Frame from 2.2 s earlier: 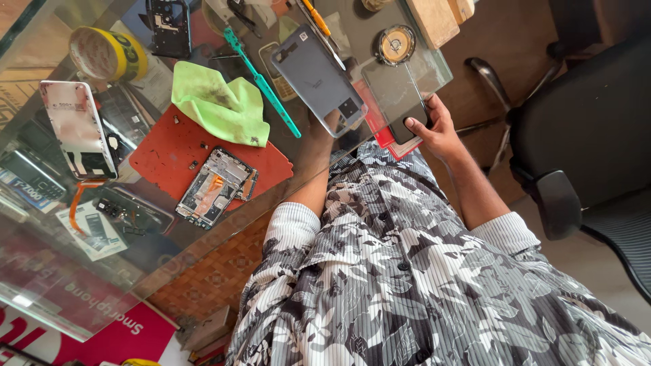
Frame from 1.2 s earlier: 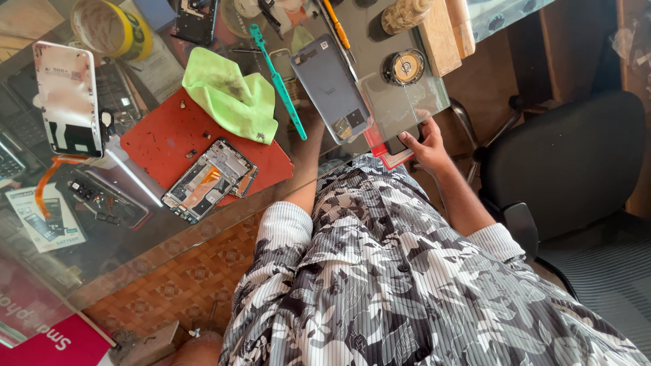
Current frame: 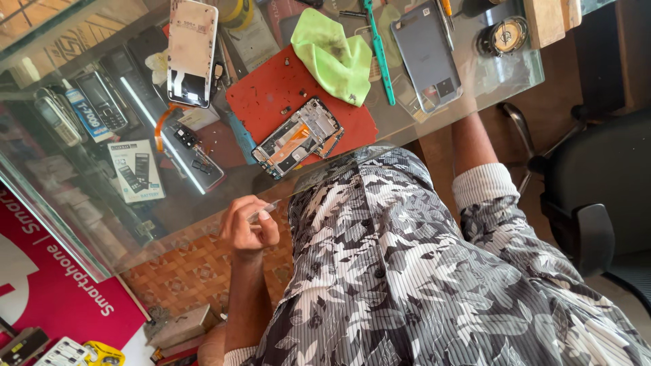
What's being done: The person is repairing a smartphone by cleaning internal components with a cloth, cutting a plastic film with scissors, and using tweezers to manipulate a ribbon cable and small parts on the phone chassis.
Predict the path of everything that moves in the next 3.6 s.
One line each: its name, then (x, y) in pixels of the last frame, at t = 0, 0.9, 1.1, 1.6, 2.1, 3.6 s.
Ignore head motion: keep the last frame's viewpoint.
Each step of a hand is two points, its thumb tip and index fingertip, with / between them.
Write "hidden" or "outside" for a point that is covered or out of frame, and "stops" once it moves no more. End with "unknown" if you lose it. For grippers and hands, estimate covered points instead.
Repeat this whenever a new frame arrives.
clear plastic film sheet: (262, 211) (241, 200) (240, 200) (241, 196) stops
left hand: (260, 209)/(258, 204) (237, 196)/(237, 194) (237, 196)/(236, 193) (237, 193)/(237, 191) stops
right hand: (431, 53)/(445, 29) (391, 110)/(404, 97) (381, 90)/(394, 78) (416, 54)/(428, 38) (424, 46)/(435, 28) (421, 46)/(432, 25)

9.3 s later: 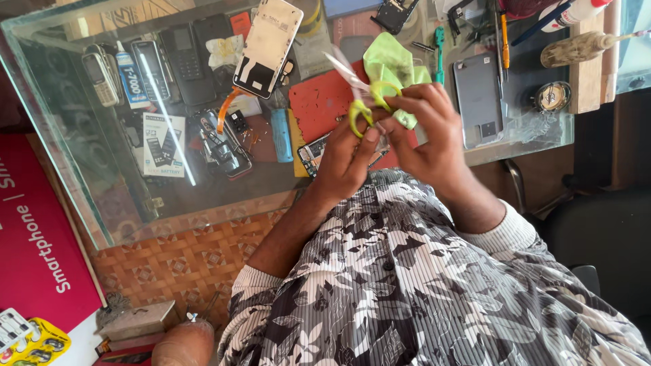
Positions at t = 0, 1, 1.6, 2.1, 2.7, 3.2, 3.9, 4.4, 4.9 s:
yellow-green handled scissors: (361, 89) (380, 164) (381, 163) (379, 161) (381, 163) (380, 162) (382, 158) (387, 154) (385, 150)
clear plastic film sheet: (368, 137) (335, 106) (341, 108) (341, 109) (342, 113) (347, 118) (348, 110) (365, 112) (361, 111)
left hand: (374, 131)/(384, 111) (358, 131)/(320, 87) (362, 132)/(325, 86) (361, 133)/(327, 86) (365, 137)/(339, 89) (366, 138)/(346, 93) (368, 123)/(337, 79) (380, 116)/(354, 66) (378, 120)/(353, 73)
right hand: (390, 117)/(394, 99) (367, 200)/(383, 170) (368, 194)/(376, 168) (367, 192)/(374, 170) (370, 192)/(380, 176) (369, 189)/(380, 177) (368, 184)/(375, 169) (373, 175)/(387, 173) (372, 176)/(379, 167)

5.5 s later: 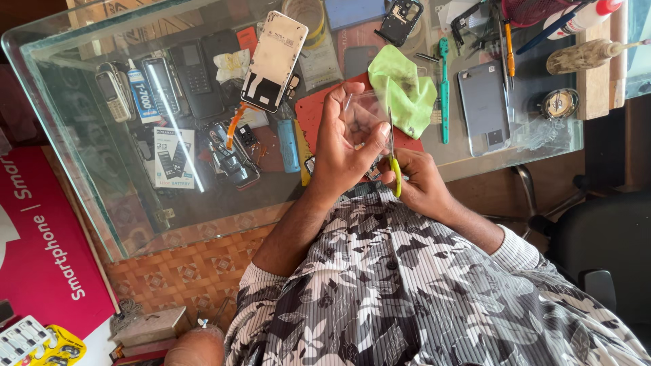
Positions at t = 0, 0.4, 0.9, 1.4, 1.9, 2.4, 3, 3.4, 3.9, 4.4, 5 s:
yellow-green handled scissors: (393, 155) (398, 151) (401, 149) (401, 148) (433, 130) (393, 139) (427, 104) hidden hidden hidden hidden
clear plastic film sheet: (366, 118) (374, 123) (374, 125) (376, 127) (345, 114) (378, 153) (345, 119) (372, 128) (385, 135) (454, 191) (514, 145)
left hand: (384, 128)/(362, 87) (389, 133)/(369, 95) (391, 135)/(377, 99) (390, 138)/(377, 102) (357, 125)/(340, 100) (373, 141)/(378, 146) (337, 119)/(351, 122) (367, 131)/(364, 91) (380, 142)/(386, 133) (382, 137)/(369, 115) (365, 121)/(360, 120)
right hand: (381, 177)/(382, 170) (388, 168)/(381, 164) (397, 167)/(378, 162) (395, 167)/(373, 159) (419, 132)/(408, 148) (394, 157)/(404, 150) (434, 123)/(444, 115) (643, 16)/(649, 6) unknown

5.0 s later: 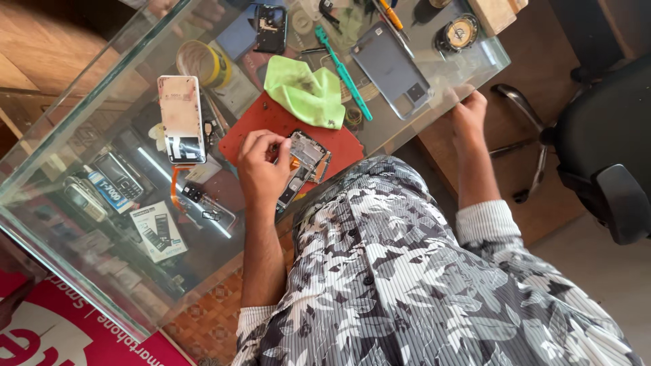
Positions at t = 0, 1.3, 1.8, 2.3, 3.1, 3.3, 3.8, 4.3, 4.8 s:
thin clear plastic strip: hidden (273, 160) (291, 163) (298, 163) (286, 161) (261, 153) (234, 151) (252, 150) (245, 152)
left hand: (285, 141)/(279, 143) (282, 165)/(280, 154) (295, 165)/(295, 158) (295, 172)/(299, 160) (278, 165)/(281, 152) (247, 153)/(255, 143) (215, 151)/(218, 142) (233, 148)/(239, 139) (226, 147)/(231, 138)
right hand: (447, 88)/(446, 89) (397, 180)/(398, 171) (300, 162)/(295, 156) (299, 148)/(296, 148) (287, 158)/(290, 157) (295, 164)/(303, 165) (342, 159)/(354, 155) (349, 123)/(356, 120) (368, 108)/(376, 107)

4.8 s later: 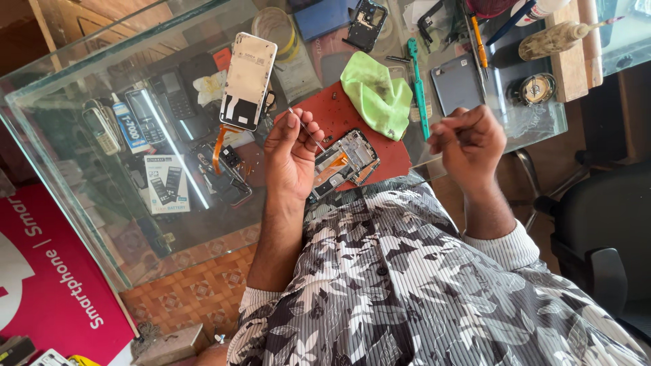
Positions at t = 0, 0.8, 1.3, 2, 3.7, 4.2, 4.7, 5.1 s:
thin clear plastic strip: (306, 130) (313, 132) (372, 142) (318, 125) (334, 136) stops
left hand: (291, 120)/(298, 113) (299, 123)/(305, 116) (361, 139)/(369, 132) (303, 113)/(308, 106) (321, 128)/(327, 121) stops
right hand: (440, 123)/(450, 124) (456, 101)/(453, 105) (389, 147)/(396, 149) (414, 132)/(409, 143) outside outside outside outside/(640, 6)

